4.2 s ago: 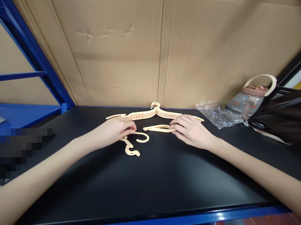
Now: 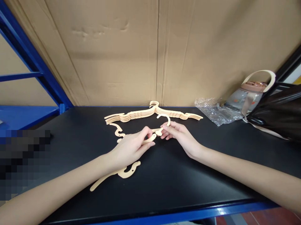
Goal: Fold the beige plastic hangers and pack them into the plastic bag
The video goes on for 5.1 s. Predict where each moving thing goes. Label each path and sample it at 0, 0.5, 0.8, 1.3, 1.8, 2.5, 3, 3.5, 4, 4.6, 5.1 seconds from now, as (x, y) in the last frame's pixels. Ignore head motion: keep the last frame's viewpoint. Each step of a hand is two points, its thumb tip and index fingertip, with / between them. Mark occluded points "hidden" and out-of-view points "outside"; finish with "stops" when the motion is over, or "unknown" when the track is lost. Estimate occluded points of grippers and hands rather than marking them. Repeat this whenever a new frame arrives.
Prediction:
beige hanger hook: (166, 122) (165, 124) (166, 124) (165, 124) (164, 126) (163, 124) (155, 118) (144, 113) (144, 116) (154, 123) (154, 122)
beige hanger inner arm: (140, 143) (142, 142) (142, 141) (141, 141) (143, 144) (142, 144) (133, 136) (127, 132) (128, 134) (136, 139) (137, 144)
beige hanger inner arm: (158, 130) (158, 130) (158, 130) (158, 130) (158, 130) (158, 130) (158, 130) (159, 130) (171, 147) (164, 138) (174, 153)
left hand: (153, 142)/(148, 142) (153, 145)/(153, 142) (154, 142)/(152, 142) (155, 141)/(152, 141) (154, 144)/(150, 144) (155, 144)/(154, 139) (151, 131)/(151, 132) (146, 128)/(142, 129) (145, 127)/(141, 130) (154, 137)/(150, 140) (154, 134)/(150, 137)
right hand: (162, 126)/(161, 129) (161, 129)/(161, 130) (162, 129)/(161, 133) (162, 129)/(162, 132) (159, 132)/(164, 135) (158, 133)/(164, 133) (165, 124)/(165, 129) (162, 135)/(160, 126) (165, 141)/(164, 134) (165, 135)/(161, 139) (160, 149)/(162, 145)

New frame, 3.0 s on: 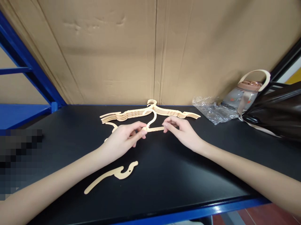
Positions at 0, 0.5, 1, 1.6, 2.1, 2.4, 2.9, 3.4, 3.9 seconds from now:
beige hanger hook: (153, 117) (141, 112) (142, 115) (151, 122) (152, 121) (147, 120) (152, 128) (155, 128) (154, 130)
beige hanger inner arm: (130, 136) (123, 132) (124, 134) (133, 139) (133, 144) (130, 146) (131, 155) stops
beige hanger inner arm: (158, 129) (157, 129) (169, 147) (162, 137) (173, 153) (174, 147) (166, 141) stops
left hand: (148, 131)/(149, 131) (144, 127)/(139, 128) (142, 126)/(138, 130) (152, 136)/(147, 139) (151, 133)/(148, 136) (148, 131)/(145, 135) (153, 139)/(151, 142) (155, 143)/(154, 143) (154, 145)/(151, 147)
right hand: (163, 124)/(163, 128) (160, 134)/(158, 125) (163, 141)/(162, 133) (163, 134)/(158, 139) (158, 149)/(160, 145) (166, 158)/(165, 154) (156, 147)/(160, 147) (155, 151)/(160, 148) (155, 152)/(159, 150)

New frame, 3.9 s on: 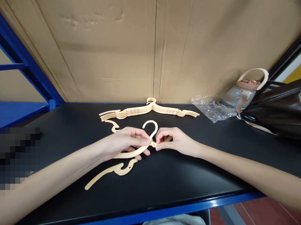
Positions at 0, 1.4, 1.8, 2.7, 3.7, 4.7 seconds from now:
beige hanger hook: (153, 128) (151, 126) (154, 118) (166, 121) (165, 122) (170, 122)
beige hanger inner arm: (132, 154) (135, 151) (140, 143) (154, 138) (155, 146) (160, 139)
beige hanger inner arm: (166, 139) (168, 139) (171, 134) (184, 130) (188, 133) (191, 132)
beige notched hanger end: (113, 169) (113, 169) (113, 169) (113, 169) (124, 146) (131, 145)
left hand: (153, 142)/(151, 144) (156, 144)/(149, 144) (152, 134)/(154, 134) (143, 141)/(145, 143) (132, 150)/(134, 153) (146, 148)/(153, 151)
right hand: (154, 149)/(159, 147) (153, 146)/(158, 147) (158, 135)/(161, 136) (170, 128)/(170, 121) (153, 153)/(147, 146) (155, 143)/(152, 143)

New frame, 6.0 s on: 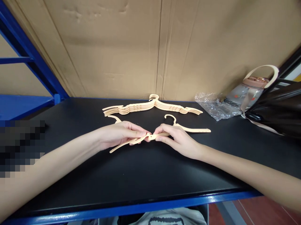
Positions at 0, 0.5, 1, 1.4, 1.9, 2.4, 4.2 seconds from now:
beige hanger hook: (173, 118) (174, 119) (174, 120) (176, 120) (178, 118) (178, 120) (184, 120)
beige hanger inner arm: (193, 130) (195, 132) (194, 132) (196, 134) (196, 133) (195, 132) (201, 135)
beige notched hanger end: (117, 119) (117, 119) (117, 119) (117, 119) (117, 119) (117, 119) (125, 126)
left hand: (149, 136)/(152, 140) (151, 137)/(152, 141) (152, 139)/(152, 143) (149, 141)/(150, 146) (151, 143)/(152, 145) (152, 145)/(151, 146) (131, 128)/(131, 129)

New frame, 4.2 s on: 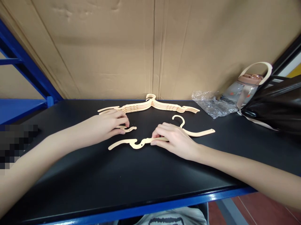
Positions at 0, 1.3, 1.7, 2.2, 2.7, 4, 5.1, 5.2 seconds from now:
beige hanger hook: (181, 120) (158, 123) (153, 121) (153, 120) (145, 117) (143, 116) (146, 114) (147, 114)
beige hanger inner arm: (162, 139) (138, 145) (132, 147) (125, 149) (126, 143) (123, 139) (127, 135) (128, 134)
beige hanger inner arm: (198, 134) (171, 138) (172, 137) (179, 139) (166, 131) (162, 128) (164, 128) (165, 128)
beige notched hanger end: (129, 142) (101, 155) (97, 156) (93, 157) (84, 157) (81, 155) (87, 147) (90, 143)
beige notched hanger end: (120, 128) (130, 120) (148, 138) (208, 99) (198, 126) (194, 128) (196, 130) (196, 130)
left hand: (127, 130)/(127, 131) (132, 123)/(134, 123) (150, 138)/(153, 137) (179, 143)/(181, 131) (174, 135)/(177, 134) (175, 129)/(174, 131) (177, 130)/(179, 129) (177, 130)/(179, 129)
right hand: (151, 142)/(156, 142) (164, 151)/(156, 136) (158, 136)/(154, 133) (196, 102)/(199, 105) (186, 128)/(184, 129) (182, 134)/(176, 134) (185, 134)/(187, 136) (185, 135)/(190, 137)

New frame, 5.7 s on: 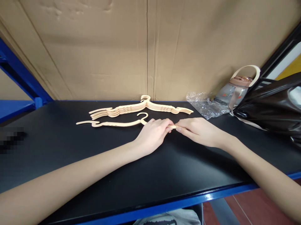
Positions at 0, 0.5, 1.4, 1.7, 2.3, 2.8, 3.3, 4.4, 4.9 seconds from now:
beige hanger hook: (144, 116) (142, 122) (149, 79) (147, 92) (146, 94) stops
beige hanger inner arm: (122, 124) (118, 131) (132, 94) (131, 101) stops
beige hanger inner arm: (159, 126) (156, 132) (163, 95) (161, 102) stops
beige notched hanger end: (92, 122) (86, 125) (105, 101) (108, 105) (107, 106) stops
beige notched hanger end: (188, 129) (186, 132) (185, 100) (183, 105) stops
left hand: (170, 127)/(172, 130) (172, 133)/(167, 134) (115, 103)/(114, 102) (115, 107)/(114, 109) (115, 108)/(112, 108) (113, 109)/(109, 111) (114, 111)/(109, 109) (116, 115)/(110, 111) (112, 108)/(110, 107)
right hand: (177, 129)/(181, 136) (175, 133)/(188, 137) (176, 100)/(181, 104) (175, 105)/(179, 109) (174, 108)/(177, 109) (174, 108)/(176, 109) (173, 107)/(175, 108) (172, 110)/(174, 107) (175, 106)/(176, 108)

